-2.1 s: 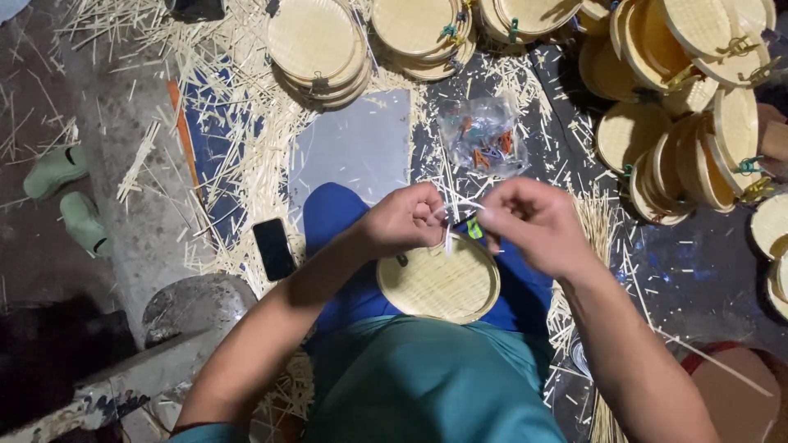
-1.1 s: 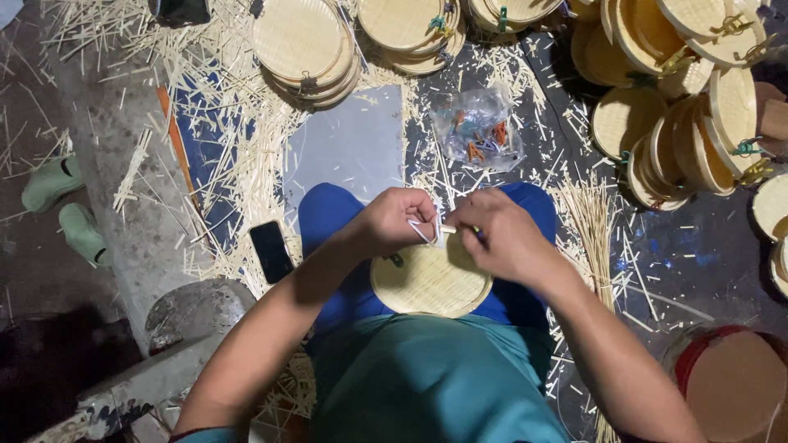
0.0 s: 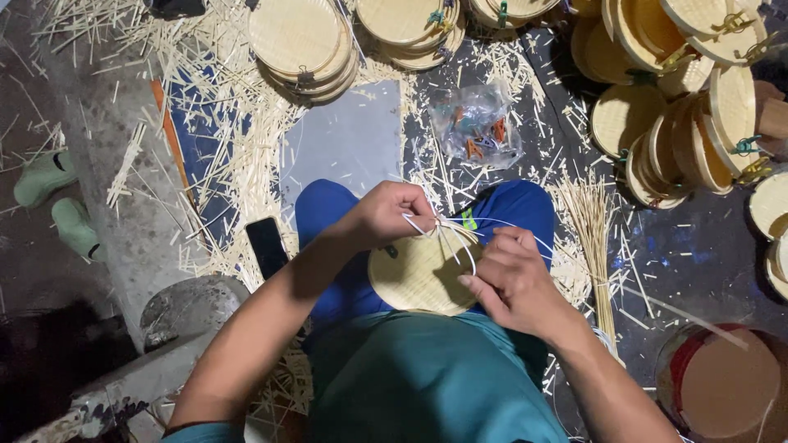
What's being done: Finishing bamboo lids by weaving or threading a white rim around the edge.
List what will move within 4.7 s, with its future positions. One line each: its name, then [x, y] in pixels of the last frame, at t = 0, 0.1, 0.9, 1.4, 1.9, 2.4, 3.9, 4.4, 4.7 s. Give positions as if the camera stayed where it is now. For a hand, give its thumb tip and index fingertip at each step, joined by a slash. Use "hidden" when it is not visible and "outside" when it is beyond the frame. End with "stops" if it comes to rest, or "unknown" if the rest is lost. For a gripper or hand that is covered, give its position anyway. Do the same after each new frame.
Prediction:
white plastic binding strip: [458, 240] [458, 240] [466, 237] [438, 232] [438, 258] [429, 243] [427, 219] [441, 224] [433, 235]
long thin bamboo strip: [683, 316] [678, 319] [675, 268] [675, 327] [631, 349] [632, 349] [679, 351] [685, 308] [669, 331]
right hand: [463, 282]/[479, 282] [465, 286]/[485, 289] [469, 287]/[465, 276] [485, 269]/[466, 253] [449, 229]/[448, 228] [449, 225]/[449, 223] [447, 203]/[457, 210] [423, 280]/[426, 262] [418, 293]/[428, 288]

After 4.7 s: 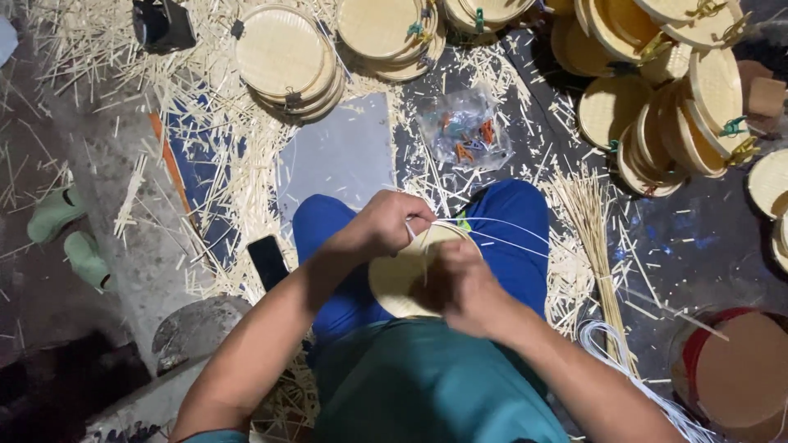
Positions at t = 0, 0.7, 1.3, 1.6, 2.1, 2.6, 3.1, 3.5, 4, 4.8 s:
round woven bamboo lid with a green clip: [419, 271] [434, 273] [433, 273] [438, 273] [426, 273] [426, 270] [423, 276] [448, 279] [506, 267] [463, 247]
white plastic binding strip: [428, 234] [434, 256] [437, 252] [440, 246] [425, 239] [423, 291] [442, 308] [511, 266] [559, 290] [460, 377]
long thin bamboo strip: [671, 313] [677, 329] [688, 316] [692, 311] [686, 276] [691, 278] [670, 309] [696, 355] [610, 354] [506, 352]
left hand: [427, 222]/[432, 223] [435, 234]/[437, 232] [437, 229]/[434, 228] [439, 229]/[437, 227] [434, 224]/[422, 217] [435, 225]/[421, 217] [431, 225]/[427, 217] [443, 239]/[437, 231] [482, 248]/[482, 245] [468, 272]/[456, 273]
right hand: [417, 292]/[427, 286] [443, 202]/[452, 219] [442, 185]/[453, 207] [446, 179]/[461, 202] [442, 247]/[446, 232] [417, 363]/[425, 356] [438, 255]/[433, 236] [456, 229]/[464, 224] [510, 240]/[511, 244] [478, 262]/[478, 267]

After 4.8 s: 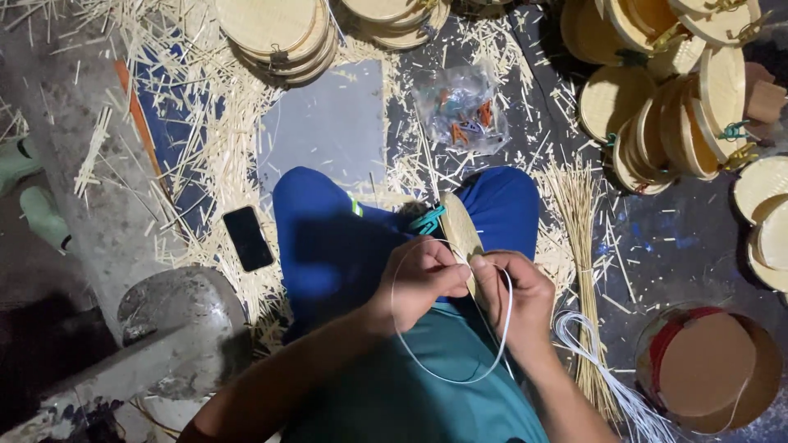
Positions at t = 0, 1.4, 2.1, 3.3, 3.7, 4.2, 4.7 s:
round woven bamboo lid with a green clip: [464, 244] [465, 253] [470, 230] stops
white plastic binding strip: [453, 380] [507, 268] [493, 233] [485, 252] [485, 254] [472, 257] [469, 268]
long thin bamboo strip: [502, 357] [492, 339] [488, 303] [495, 326] [493, 321] [481, 296] [476, 278]
left hand: [467, 270]/[454, 270] [453, 270]/[437, 272] [461, 258]/[449, 259] [472, 269]/[460, 266] [471, 268]/[457, 270] [461, 256]/[451, 256] [459, 259]/[450, 258]
right hand: [479, 261]/[477, 265] [617, 224]/[595, 265] [509, 331]/[510, 327] [486, 258]/[485, 275] [484, 265]/[490, 272] [488, 298]/[499, 290] [470, 293]/[482, 270]

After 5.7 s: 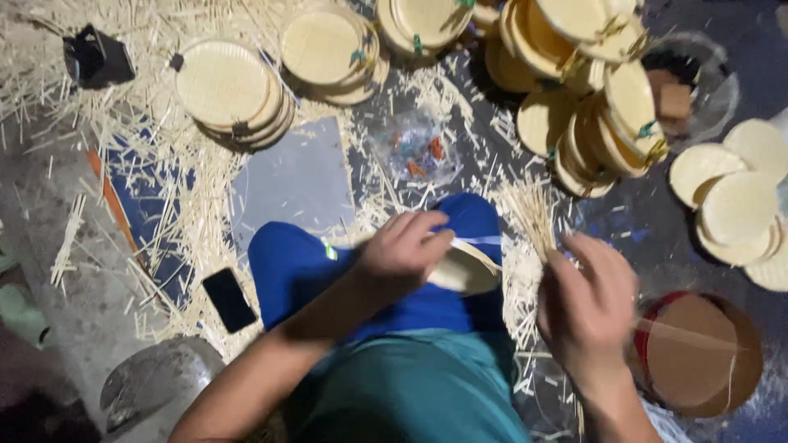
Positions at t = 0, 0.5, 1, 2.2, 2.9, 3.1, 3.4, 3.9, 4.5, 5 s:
round woven bamboo lid with a green clip: [461, 266] [429, 278] [426, 277] [427, 279] [420, 278] [420, 277] [414, 282] [413, 281] [411, 291] [414, 288]
white plastic binding strip: [478, 240] [462, 219] [435, 220] [445, 208] [485, 210] [486, 209] [487, 213] [478, 208] [413, 225] [438, 211]
long thin bamboo strip: [683, 336] [556, 148] [571, 177] [623, 298] hidden hidden hidden hidden [443, 246] [463, 249]
left hand: [442, 258]/[451, 241] [402, 243]/[414, 229] [406, 235]/[417, 234] [408, 236]/[415, 237] [408, 233]/[413, 231] [406, 234]/[412, 231] [408, 234]/[411, 233] [411, 234]/[414, 233] [407, 240]/[408, 239] [414, 239]/[414, 237]
right hand: [540, 281]/[543, 262] [463, 238]/[452, 235] [459, 219]/[460, 203] [451, 239]/[448, 232] [434, 234]/[431, 236] [433, 233]/[430, 236] [427, 235]/[425, 237] [430, 234]/[428, 239] [419, 222]/[412, 215] [466, 206]/[466, 198]

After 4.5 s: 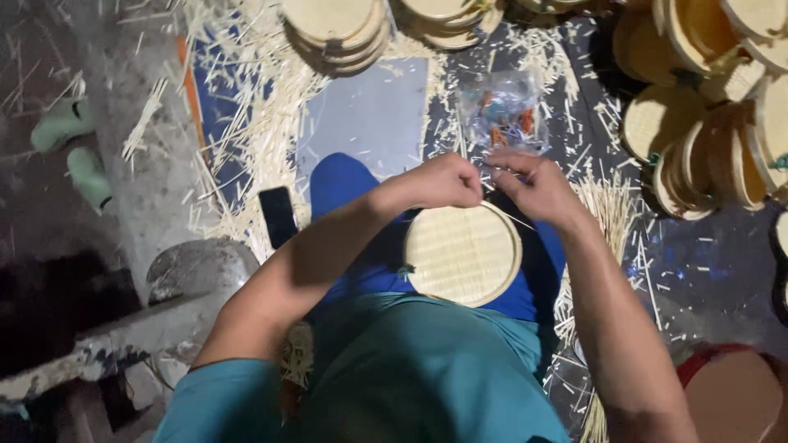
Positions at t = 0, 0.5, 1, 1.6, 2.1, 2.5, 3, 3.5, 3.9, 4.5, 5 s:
round woven bamboo lid with a green clip: [463, 253] [466, 251] [469, 253] [455, 234] [476, 228] [473, 240] [475, 253] stops
white plastic binding strip: [485, 186] [517, 177] [502, 199] [608, 222] [360, 232] [648, 275] [573, 254] [522, 280] [508, 281] [507, 286] [506, 291]
long thin bamboo strip: [511, 217] [532, 225] [544, 242] [646, 182] [653, 193] [567, 193] [691, 245] [701, 277] [696, 284] [685, 307] [661, 319]
left hand: [474, 200]/[474, 199] [481, 201]/[481, 200] [489, 210]/[488, 209] [457, 180]/[456, 180] [474, 178]/[475, 168] [473, 185]/[472, 182] [479, 198]/[475, 198] stops
right hand: [492, 185]/[486, 175] [551, 180]/[553, 171] [506, 200]/[510, 205] [748, 243]/[751, 212] unknown

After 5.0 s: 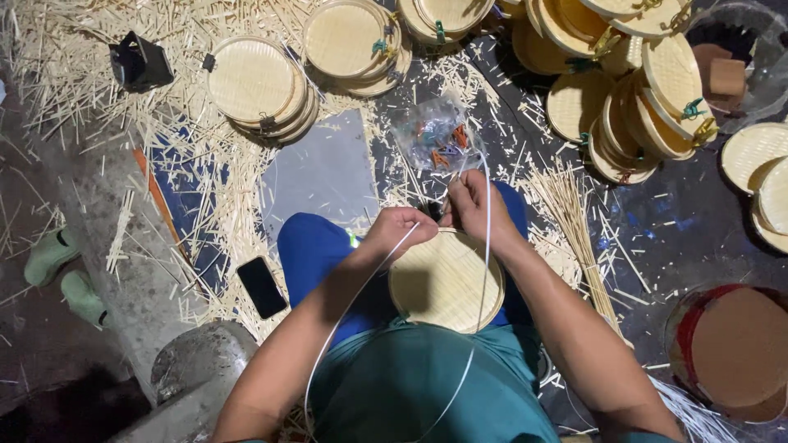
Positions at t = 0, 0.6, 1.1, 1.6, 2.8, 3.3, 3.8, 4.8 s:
round woven bamboo lid with a green clip: [446, 281] [446, 281] [445, 282] [447, 283] [435, 262] [382, 205] [368, 216] [462, 271]
white plastic binding strip: [481, 308] [467, 304] [491, 322] [489, 330] [412, 355] [482, 259] [446, 281] [521, 274]
long thin bamboo strip: [622, 293] [623, 290] [621, 288] hidden [489, 204] [396, 89] [517, 59] hidden
left hand: [435, 230]/[434, 230] [434, 229]/[434, 231] [434, 232]/[432, 233] [433, 232]/[432, 234] [426, 224]/[427, 221] [332, 179]/[335, 173] [331, 182]/[331, 174] [454, 257]/[454, 237]
right hand: [452, 181]/[451, 194] [453, 184]/[453, 196] [453, 185]/[452, 201] [442, 194]/[443, 204] [432, 243]/[443, 236] [566, 395]/[553, 389] unknown

